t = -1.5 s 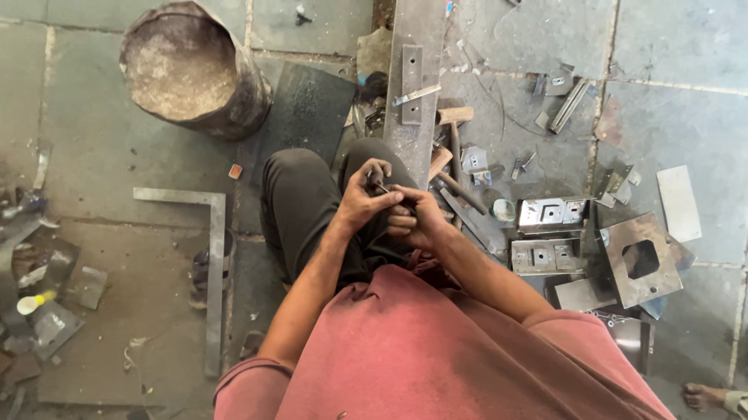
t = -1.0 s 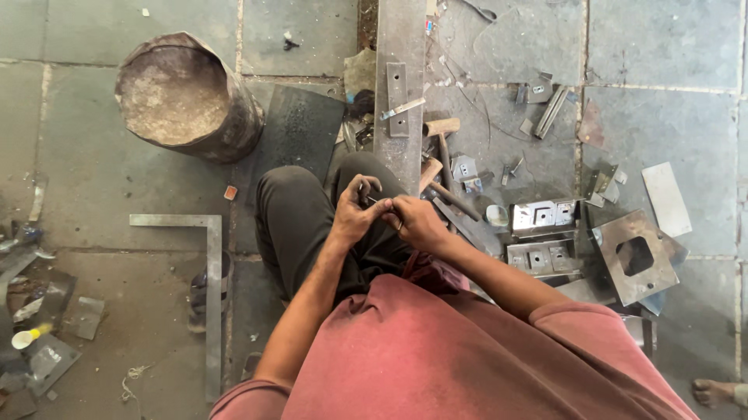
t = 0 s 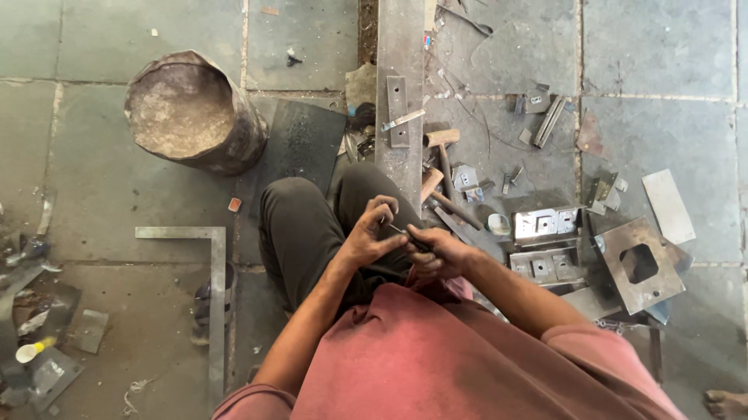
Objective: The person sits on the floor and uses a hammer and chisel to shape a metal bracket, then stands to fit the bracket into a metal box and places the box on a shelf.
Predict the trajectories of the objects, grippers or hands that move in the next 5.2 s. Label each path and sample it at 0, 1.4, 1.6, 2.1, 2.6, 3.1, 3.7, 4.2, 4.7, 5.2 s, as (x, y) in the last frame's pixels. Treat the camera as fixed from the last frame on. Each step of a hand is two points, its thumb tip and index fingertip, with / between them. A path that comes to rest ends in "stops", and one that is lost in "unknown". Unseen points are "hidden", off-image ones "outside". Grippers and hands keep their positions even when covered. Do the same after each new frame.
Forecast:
small metal clamp with T-handle: (395, 230) (391, 212) (393, 218) (390, 217) (395, 219) (396, 212) (407, 218) (399, 214) (408, 214) (413, 210)
left hand: (406, 235)/(388, 221) (404, 223)/(389, 210) (404, 220)/(389, 213) (403, 216)/(390, 208) (408, 218)/(391, 205) (402, 223)/(387, 205) (409, 223)/(399, 206) (411, 222)/(398, 198) (410, 220)/(398, 194) (413, 219)/(406, 200)
right hand: (407, 219)/(406, 237) (409, 226)/(414, 205) (406, 233)/(410, 216) (411, 234)/(414, 219) (415, 240)/(410, 216) (418, 244)/(433, 197) (439, 226)/(418, 210) (433, 234)/(425, 211) (448, 211)/(432, 193) (441, 224)/(441, 191)

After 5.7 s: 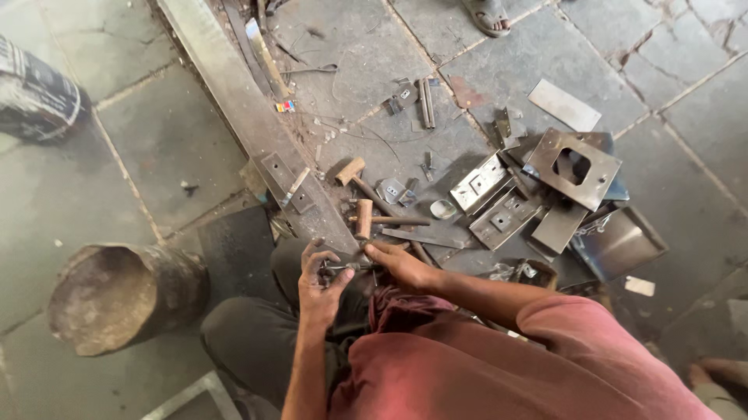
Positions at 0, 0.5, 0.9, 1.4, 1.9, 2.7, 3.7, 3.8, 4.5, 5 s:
small metal clamp with T-handle: (345, 265) (338, 264) (346, 261) (354, 259) (337, 261) (348, 253) (339, 261) (340, 258) (339, 260) (332, 255)
left hand: (347, 269)/(334, 256) (345, 266)/(328, 251) (353, 266)/(335, 247) (357, 264)/(340, 251) (352, 258)/(336, 245) (352, 251)/(335, 245) (340, 252)/(333, 252) (339, 253)/(323, 250) (337, 254)/(318, 247) (332, 255)/(313, 252)
right hand: (365, 247)/(357, 244) (372, 274)/(366, 238) (371, 259)/(364, 235) (369, 240)/(355, 247) (370, 262)/(363, 224) (366, 259)/(358, 231) (361, 272)/(343, 253) (368, 268)/(349, 255) stops

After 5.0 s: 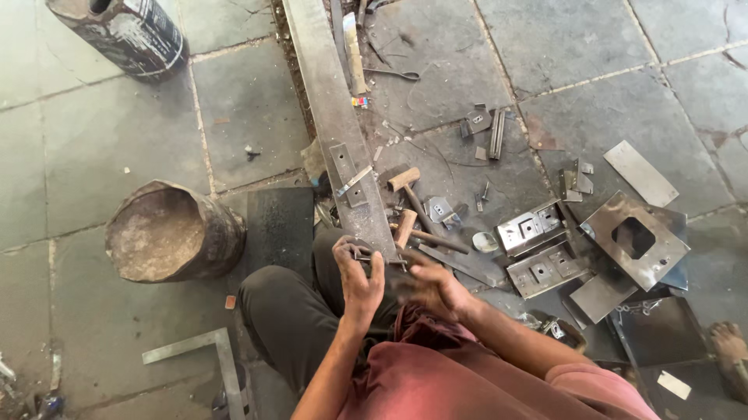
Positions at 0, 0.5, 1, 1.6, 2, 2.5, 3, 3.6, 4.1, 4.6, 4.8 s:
right hand: (410, 276)/(395, 261) (405, 283)/(391, 268) (409, 274)/(404, 239) (407, 280)/(389, 270) (406, 278)/(400, 249) (405, 285)/(391, 271) (412, 275)/(405, 253) (410, 273)/(399, 265) (407, 273)/(402, 255) (419, 271)/(404, 254) (409, 277)/(395, 262)

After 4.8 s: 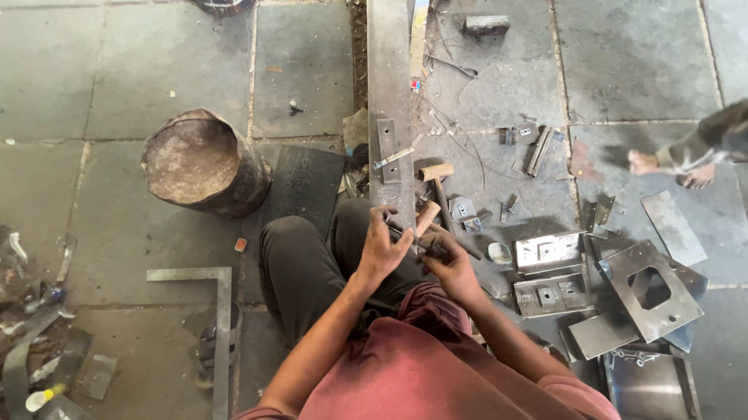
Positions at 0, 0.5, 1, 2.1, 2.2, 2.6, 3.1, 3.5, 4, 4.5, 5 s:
small metal clamp with T-handle: (408, 236) (412, 237) (406, 229) (417, 238) (400, 220) (390, 169) (378, 159) (369, 151) (271, 202) (226, 187) (381, 100)
thin shiny metal strip: (394, 157) (394, 157) (394, 157) (394, 157) (394, 157) (400, 156) (363, 163) (328, 169) (272, 180) (219, 127) (382, 53)
left hand: (409, 231)/(382, 210) (410, 228)/(390, 210) (413, 225)/(381, 205) (426, 244)/(414, 228) (414, 226)/(403, 217) (396, 170)/(392, 165) (393, 168)/(396, 168) (372, 156)/(375, 149) (270, 190)/(273, 186) (221, 137)/(238, 151) (377, 64)/(386, 82)
right hand: (429, 262)/(421, 244) (437, 260)/(438, 229) (427, 260)/(423, 236) (422, 258)/(421, 248) (433, 250)/(433, 244) (432, 263)/(438, 259) (401, 203)/(419, 207) (399, 203)/(416, 209) (394, 231)/(418, 217) outside (536, 312)/(536, 325)

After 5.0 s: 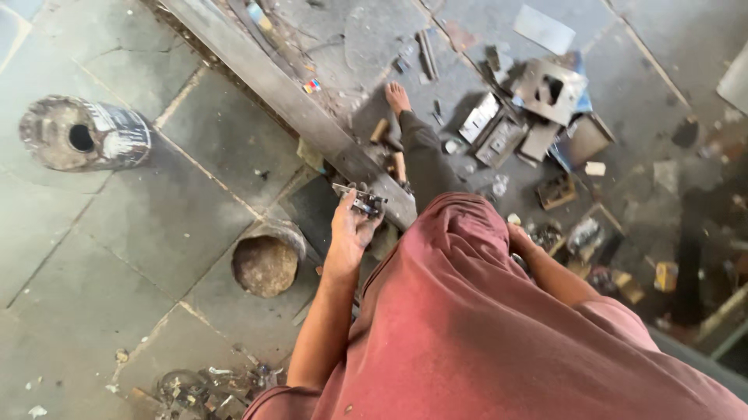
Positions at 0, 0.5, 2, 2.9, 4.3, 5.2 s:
small metal clamp with T-handle: (367, 204) outside outside hidden hidden hidden
thin shiny metal strip: (353, 191) hidden outside hidden hidden hidden
left hand: (352, 192)/(360, 192) outside outside unknown
right hand: (483, 224)/(487, 223) outside outside outside outside outside

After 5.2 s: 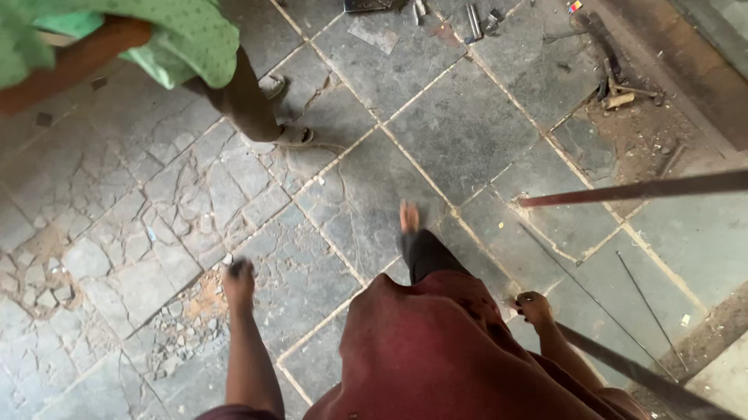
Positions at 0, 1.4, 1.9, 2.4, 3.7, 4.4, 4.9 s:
left hand: (251, 254)/(247, 253) outside outside outside outside outside outside
right hand: (512, 290)/(511, 291) outside outside outside outside outside outside

